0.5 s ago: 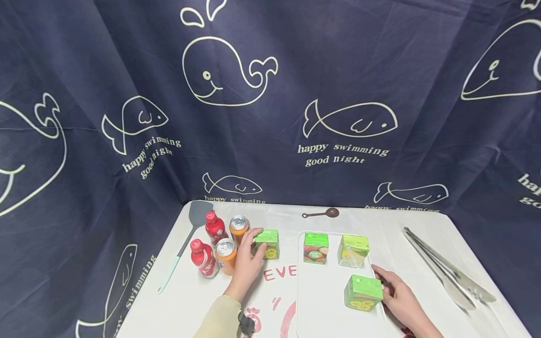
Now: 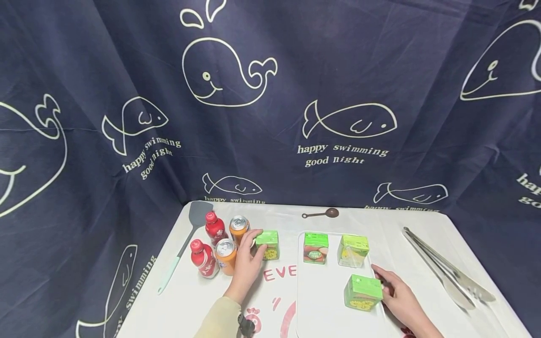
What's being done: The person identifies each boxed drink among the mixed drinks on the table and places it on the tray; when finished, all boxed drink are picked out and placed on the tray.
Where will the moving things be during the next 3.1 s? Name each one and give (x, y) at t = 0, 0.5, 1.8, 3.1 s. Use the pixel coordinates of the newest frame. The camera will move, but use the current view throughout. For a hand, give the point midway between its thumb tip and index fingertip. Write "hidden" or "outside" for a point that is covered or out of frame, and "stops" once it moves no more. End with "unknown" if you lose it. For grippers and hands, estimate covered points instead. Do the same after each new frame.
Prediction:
green juice box: (267, 245) (269, 247) (291, 261) (316, 277)
left hand: (269, 239) (270, 242) (292, 254) (318, 271)

